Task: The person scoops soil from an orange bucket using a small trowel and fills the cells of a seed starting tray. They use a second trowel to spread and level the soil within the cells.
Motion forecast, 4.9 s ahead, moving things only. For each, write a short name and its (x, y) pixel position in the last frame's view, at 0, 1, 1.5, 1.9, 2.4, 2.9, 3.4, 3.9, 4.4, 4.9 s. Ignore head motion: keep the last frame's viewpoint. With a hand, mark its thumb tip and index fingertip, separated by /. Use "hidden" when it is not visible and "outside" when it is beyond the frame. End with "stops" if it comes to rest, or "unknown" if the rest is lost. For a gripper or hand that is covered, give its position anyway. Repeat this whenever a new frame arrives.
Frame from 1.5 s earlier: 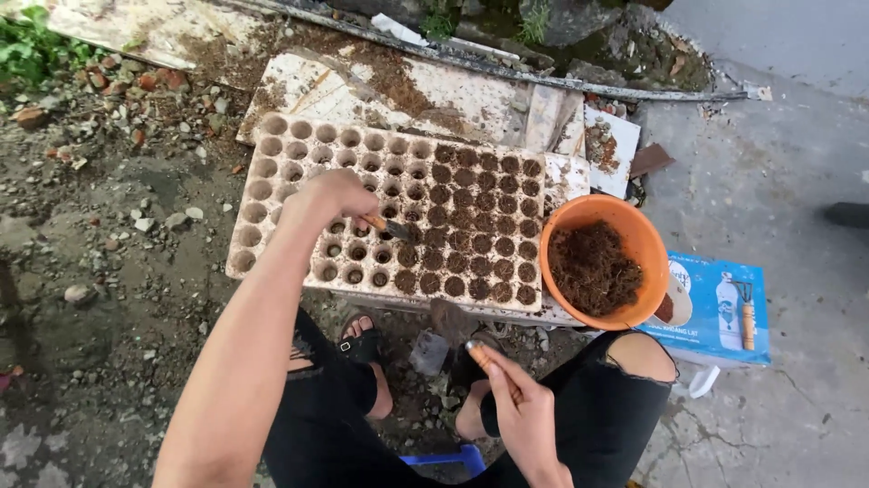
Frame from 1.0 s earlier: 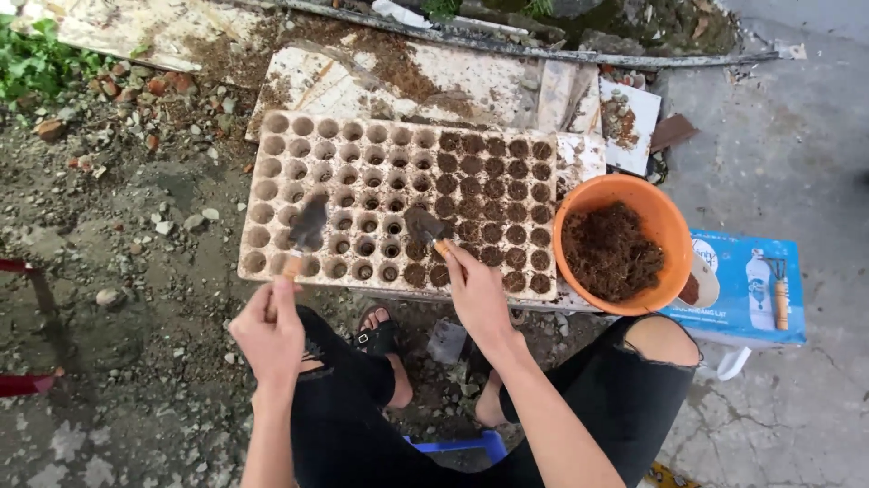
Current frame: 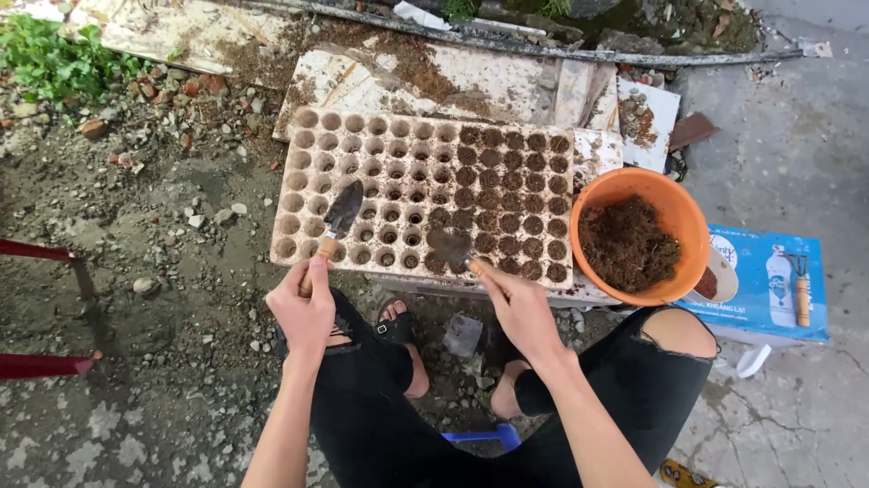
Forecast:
narrow trowel with wooden handle: (330, 237) (341, 236) (340, 238) (341, 238) (352, 238) (352, 240) (396, 239) (412, 230) (424, 205) (419, 217)
wide trowel with wooden handle: (471, 260) (469, 242) (480, 242) (470, 244) (482, 233) (473, 241) (490, 238) (634, 278) (655, 302) (646, 302)
left hand: (315, 261)/(329, 270) (323, 259)/(336, 271) (324, 258)/(336, 271) (322, 259)/(334, 271) (335, 258)/(344, 274) (335, 260)/(344, 274) (384, 255)/(376, 273) (399, 235)/(395, 269) (412, 207)/(398, 239) (411, 218)/(392, 249)
right hand: (480, 282)/(470, 259) (477, 257)/(467, 243) (486, 257)/(478, 244) (474, 262)/(468, 244) (494, 250)/(484, 240) (479, 262)/(471, 247) (497, 260)/(490, 241) (648, 306)/(651, 287) (671, 330)/(673, 314) (663, 329)/(664, 313)

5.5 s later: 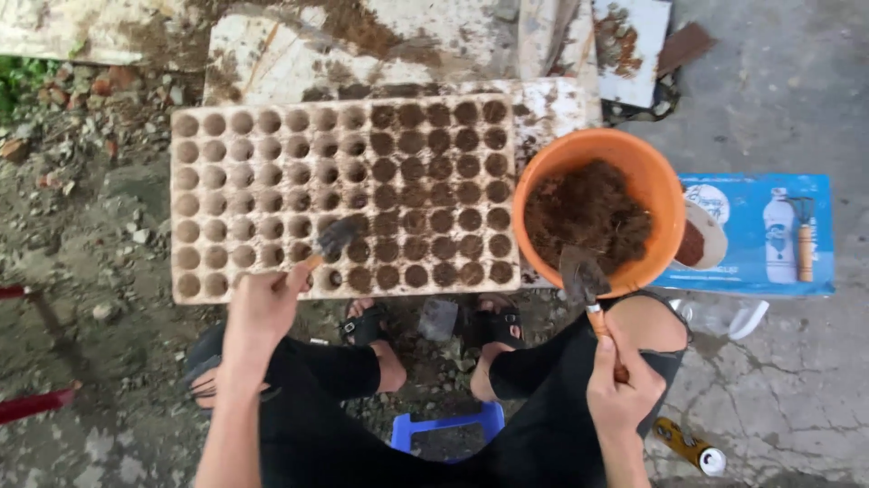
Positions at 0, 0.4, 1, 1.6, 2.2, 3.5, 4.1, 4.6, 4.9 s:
narrow trowel with wooden handle: (316, 256) (323, 256) (313, 251) (329, 263) (301, 248) (313, 251) (304, 235) (299, 228) (284, 222)
wide trowel with wooden handle: (593, 308) (592, 309) (587, 309) (578, 309) (577, 307) (570, 306) (405, 247) (358, 229) (348, 225)
left hand: (302, 265)/(274, 307) (307, 263)/(314, 303) (298, 265)/(312, 294) (319, 272)/(319, 314) (276, 262)/(280, 263) (296, 262)/(291, 298) (290, 239)/(279, 252) (288, 247)/(283, 262) (275, 241)/(271, 266)
right hand: (612, 338)/(610, 318) (609, 339)/(610, 319) (605, 339)/(605, 320) (596, 337)/(596, 319) (594, 336)/(596, 318) (590, 334)/(588, 317) (421, 266)/(420, 256) (372, 248)/(370, 239) (359, 240)/(359, 228)

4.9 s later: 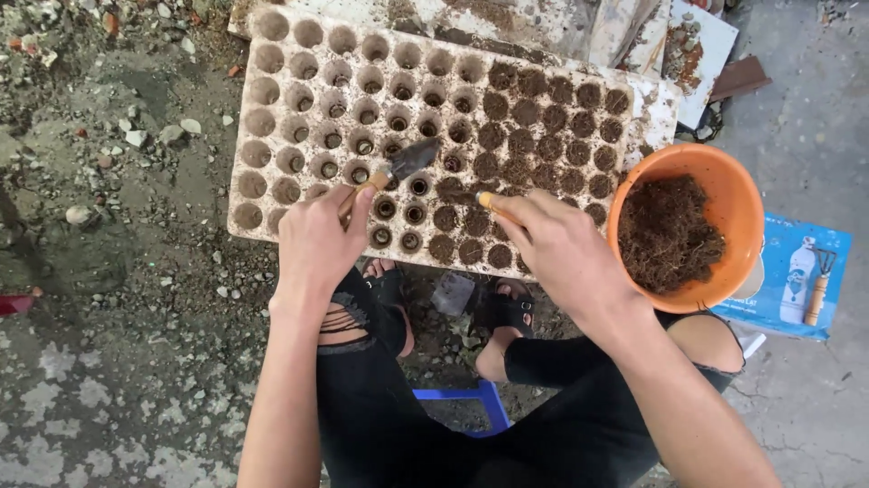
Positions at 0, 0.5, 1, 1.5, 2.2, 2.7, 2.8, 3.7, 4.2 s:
narrow trowel with wooden handle: (384, 175) (386, 178) (368, 206) (377, 211) (374, 213) (396, 224) (398, 224) (429, 239) (349, 252)
wide trowel with wooden handle: (482, 198) (479, 189) (513, 197) (502, 212) (497, 212) (501, 212) (503, 211) (545, 243) (526, 276)
left hand: (374, 193)/(357, 220) (374, 198)/(359, 223) (355, 225)/(352, 248) (364, 230)/(353, 239) (364, 233)/(350, 246) (380, 241)/(364, 256) (383, 239)/(365, 255) (419, 257)/(398, 277) (332, 286)/(328, 299)
right hand: (495, 217)/(490, 203) (483, 206)/(477, 209) (536, 210)/(529, 201) (513, 231)/(508, 217) (505, 227)/(499, 218) (510, 230)/(506, 216) (507, 225)/(506, 213) (580, 260)/(569, 248) (554, 311)/(548, 282)

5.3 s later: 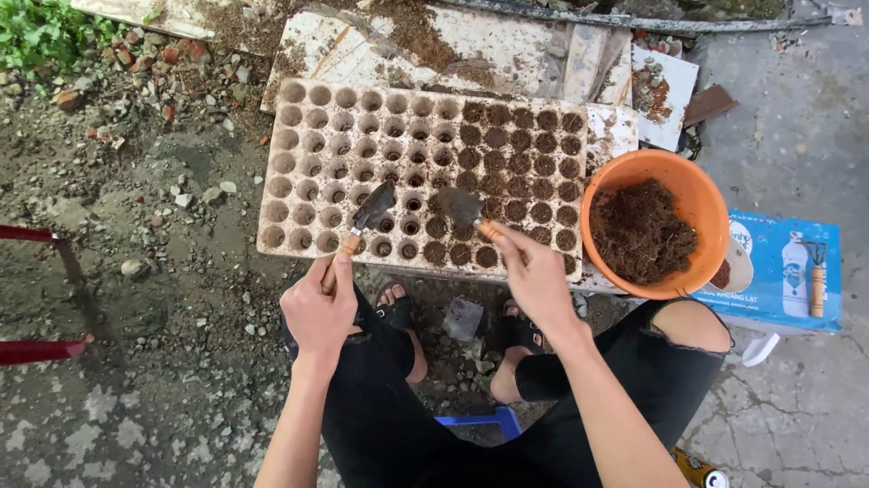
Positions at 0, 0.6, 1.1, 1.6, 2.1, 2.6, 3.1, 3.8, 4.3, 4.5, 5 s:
wide trowel with wooden handle: (481, 224) (484, 219) (467, 230) (469, 238) (469, 243) (612, 246) (674, 212) (645, 210) (653, 212) (645, 204) (646, 208)
left hand: (339, 256)/(345, 265) (342, 257)/(346, 266) (344, 262)/(343, 270) (340, 264)/(345, 272) (335, 261)/(338, 271) (337, 263)/(337, 269) (344, 254)/(337, 291) (342, 251)/(339, 281) (342, 253)/(340, 280) (344, 252)/(340, 276) (345, 254)/(340, 289)
right hand: (502, 243)/(489, 230) (498, 237)/(486, 221) (475, 247)/(466, 234) (487, 256)/(476, 241) (486, 264)/(477, 251) (643, 287)/(646, 265) (699, 212)/(682, 210) (682, 196)/(657, 225) (697, 191)/(665, 219) (683, 182)/(654, 204) (684, 188)/(657, 211)

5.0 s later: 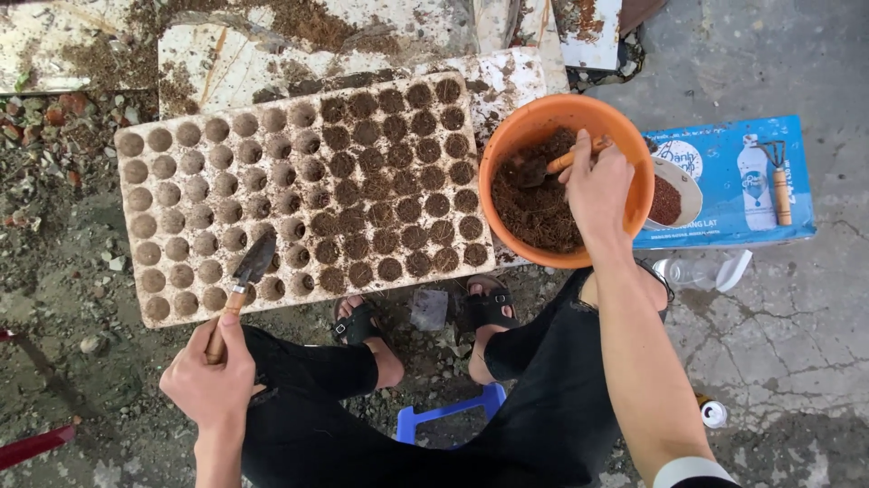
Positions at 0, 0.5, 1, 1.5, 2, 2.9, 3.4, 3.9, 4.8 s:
narrow trowel with wooden handle: (238, 290) (236, 291) (239, 290) (240, 290) (239, 292) (242, 290) (236, 289) (266, 264) (267, 271)
wide trowel with wooden handle: (549, 168) (564, 149) (541, 166) (537, 162) (554, 168) (540, 162) (564, 182) (369, 220) (373, 229)
left hand: (224, 314)/(233, 350) (223, 314)/(231, 332) (224, 314)/(232, 346) (225, 313)/(231, 354) (222, 315)/(232, 340) (226, 316)/(234, 347) (224, 315)/(232, 338) (266, 287)/(268, 302) (258, 294)/(256, 303)
right hand: (583, 136)/(561, 168) (599, 127)/(579, 143) (583, 136)/(564, 153) (579, 133)/(559, 144) (594, 135)/(568, 163) (593, 132)/(559, 162) (634, 165)/(596, 180) (422, 199)/(401, 208) (404, 239)/(398, 228)

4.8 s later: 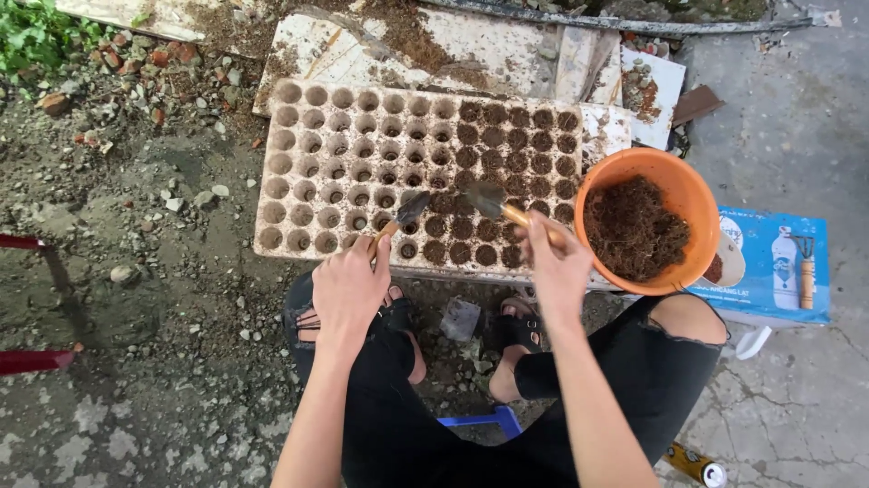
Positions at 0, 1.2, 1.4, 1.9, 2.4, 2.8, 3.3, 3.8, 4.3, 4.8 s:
narrow trowel with wooden handle: (395, 225) (394, 222) (394, 223) (394, 225) (396, 225) (395, 225) (392, 227) (402, 219) (420, 231) (412, 227)
wide trowel with wooden handle: (504, 210) (484, 220) (469, 233) (469, 232) (472, 236) (480, 224) (468, 230) (527, 263) (527, 268) (523, 271)
left hand: (385, 242)/(373, 251) (386, 240)/(374, 253) (386, 241)/(374, 254) (390, 241)/(373, 258) (387, 243)/(374, 259) (385, 244)/(373, 257) (382, 244)/(371, 255) (395, 234)/(383, 246) (407, 248)/(395, 268) (403, 239)/(387, 257)
right hand: (532, 224)/(525, 215) (502, 246)/(494, 222) (478, 259)/(471, 234) (481, 257)/(470, 237) (485, 266)/(476, 241) (491, 253)/(478, 232) (480, 258)/(470, 242) (543, 286)/(535, 265) (543, 295)/(534, 272) (540, 298)/(528, 273)

